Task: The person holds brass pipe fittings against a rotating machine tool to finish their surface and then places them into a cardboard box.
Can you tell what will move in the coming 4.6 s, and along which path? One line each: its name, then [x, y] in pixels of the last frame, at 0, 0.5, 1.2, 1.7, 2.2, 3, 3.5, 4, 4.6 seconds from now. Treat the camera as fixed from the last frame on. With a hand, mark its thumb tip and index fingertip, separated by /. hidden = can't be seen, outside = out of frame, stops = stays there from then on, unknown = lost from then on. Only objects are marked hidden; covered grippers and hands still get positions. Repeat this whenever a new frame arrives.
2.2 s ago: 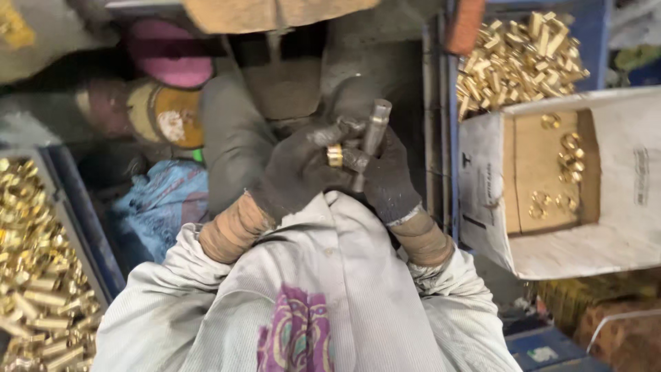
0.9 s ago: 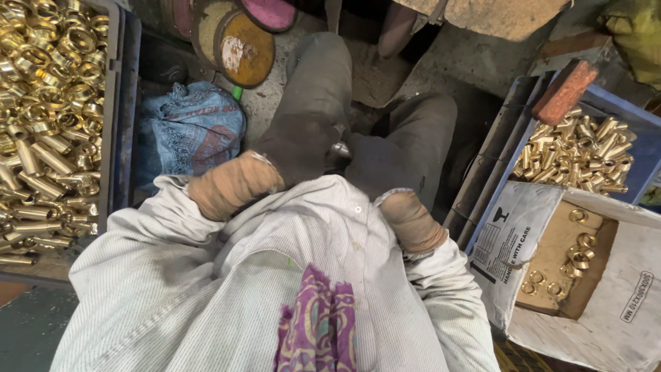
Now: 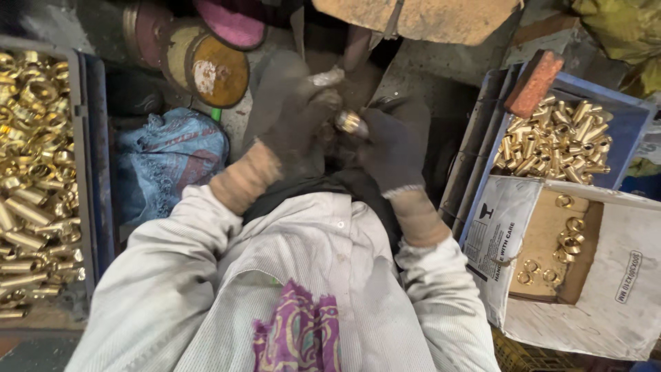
steel mandrel rod: [360, 128] [350, 89] stops
brass ring fitting: [349, 123] [341, 85] stops
left hand: [329, 101]/[341, 82] [330, 66]/[329, 51] [324, 67]/[325, 49] [324, 66]/[324, 53] [325, 64]/[326, 49] [326, 64]/[328, 52] [327, 65]/[329, 52] [324, 59]/[332, 57] [325, 61]/[328, 51]
right hand: [355, 134]/[358, 116] [351, 97]/[357, 87] [349, 94]/[351, 86] [349, 92]/[352, 88] [348, 92]/[353, 85] [346, 89]/[351, 81] [345, 87]/[351, 82] [350, 88]/[354, 86] [351, 84]/[354, 79]

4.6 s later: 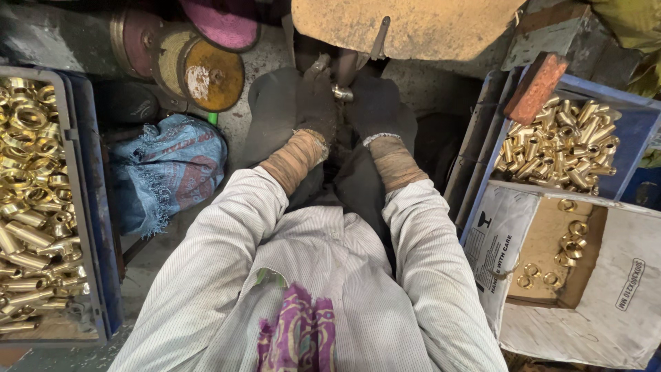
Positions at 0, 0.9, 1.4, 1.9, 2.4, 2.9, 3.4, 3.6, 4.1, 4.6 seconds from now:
steel mandrel rod: [350, 96] [349, 96] [349, 96] [351, 96] [342, 215] [353, 205] [351, 102] [348, 98] stops
brass ring fitting: [341, 92] [341, 92] [340, 92] [342, 90] [337, 182] [348, 176] [343, 98] [340, 95] stops
left hand: [324, 70]/[328, 57] [325, 72]/[329, 56] [324, 70]/[329, 56] [327, 68]/[331, 58] [350, 163]/[367, 155] [363, 151]/[374, 136] [331, 80]/[321, 57] [327, 85]/[325, 66] [328, 87]/[323, 68] [328, 90]/[319, 62]
right hand: [352, 93]/[355, 88] [350, 93]/[353, 90] [352, 96]/[356, 91] [343, 96]/[353, 89] [328, 227]/[313, 205] [338, 215]/[328, 188] [346, 105]/[350, 92] [341, 99]/[348, 92] stops

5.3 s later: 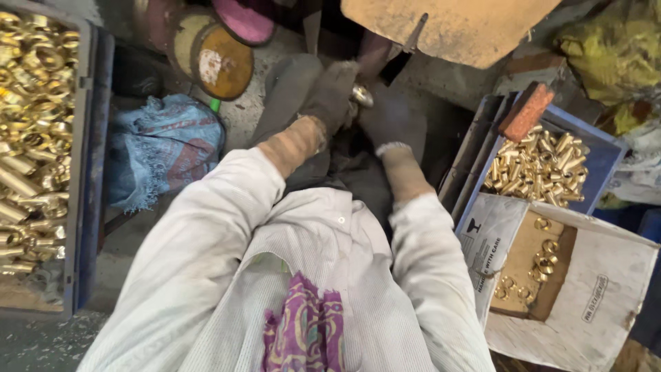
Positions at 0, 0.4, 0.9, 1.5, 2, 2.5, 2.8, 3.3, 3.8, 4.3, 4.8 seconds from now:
steel mandrel rod: [369, 101] [308, 149] [295, 151] [412, 206] [652, 306] [575, 242] [579, 247] [578, 255] [576, 283] [438, 193] [398, 193]
brass ring fitting: [360, 95] [295, 143] hidden hidden hidden hidden hidden hidden hidden hidden hidden
brass ring fitting: hidden hidden hidden hidden hidden hidden hidden hidden [534, 261] [422, 177] [398, 181]
left hand: [350, 70]/[355, 63] [291, 160]/[302, 132] [62, 92]/[37, 84] [134, 89]/[99, 45] [348, 153]/[357, 126] [305, 150]/[305, 135] [304, 152]/[307, 125] [343, 159]/[347, 133] [456, 237]/[504, 207] [415, 196]/[440, 168] [400, 188]/[414, 176]
right hand: [354, 99]/[364, 90] [300, 157]/[308, 138] [290, 158]/[303, 148] [383, 214]/[399, 196] [619, 289]/[628, 289] [580, 255]/[586, 244] [585, 257]/[589, 248] [583, 270]/[590, 258] [565, 275]/[553, 245] [432, 196]/[446, 172] [380, 203]/[380, 179]

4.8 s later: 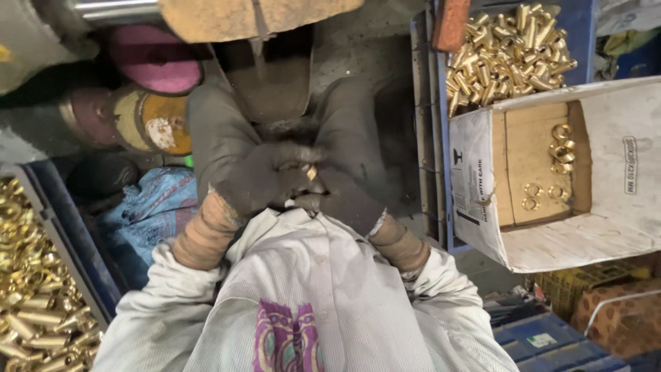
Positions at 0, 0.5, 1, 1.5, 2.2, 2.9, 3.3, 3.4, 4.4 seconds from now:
steel mandrel rod: [319, 182] [315, 183] [313, 180] [306, 182] [308, 185] [314, 181] [315, 168] [330, 157] [280, 82]
brass ring fitting: [311, 173] [304, 169] [304, 169] [297, 171] [299, 173] [304, 172] [311, 161] [327, 144] [267, 81]
orange polishing compound bar: [452, 21] outside [350, 94] [280, 101] [349, 75] [457, 7] stops
left hand: [310, 179]/[324, 160] [298, 172]/[311, 158] [293, 169]/[309, 155] [292, 164]/[307, 154] [291, 169]/[306, 159] [296, 171]/[309, 159] [264, 155]/[279, 140] [245, 142]/[271, 130] [243, 63]/[235, 48]
right hand: [306, 200]/[298, 178] [434, 6]/outside [331, 107]/[350, 53] [264, 122]/[272, 99] [324, 89]/[345, 51] [345, 148]/[354, 120] [320, 188]/[310, 161] [328, 176]/[315, 149] [282, 87]/[283, 76]

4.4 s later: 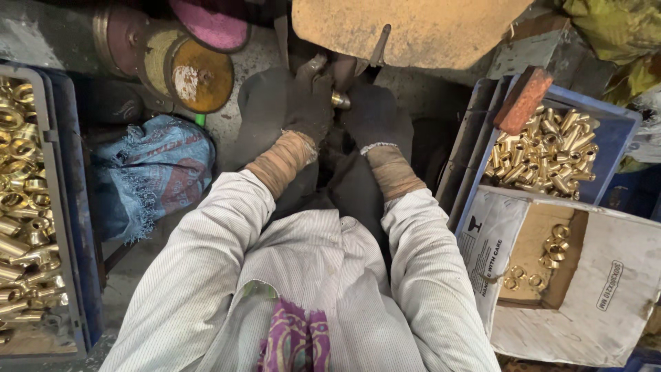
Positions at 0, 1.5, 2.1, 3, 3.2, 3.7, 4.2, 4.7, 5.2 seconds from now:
right hand: [346, 108]/[352, 99] [341, 105]/[346, 96] [339, 106]/[341, 93] [340, 106]/[343, 94] [339, 105]/[343, 95] [335, 103]/[340, 95] [338, 106]/[341, 92] stops

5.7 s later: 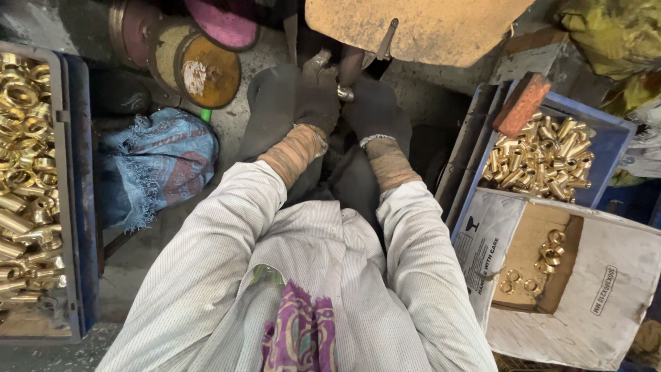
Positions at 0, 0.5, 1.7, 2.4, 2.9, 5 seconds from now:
steel mandrel rod: [350, 96] [335, 158] [344, 102] [338, 100] [336, 96] [347, 194]
brass ring fitting: [343, 92] [327, 141] [336, 98] [336, 97] [335, 93] hidden
left hand: [327, 69]/[325, 57] [326, 113]/[334, 98] unknown
right hand: [350, 95]/[350, 87] [324, 174]/[332, 159] [345, 105]/[346, 89] [339, 100]/[341, 91] [337, 99]/[342, 86] [318, 209]/[329, 191]

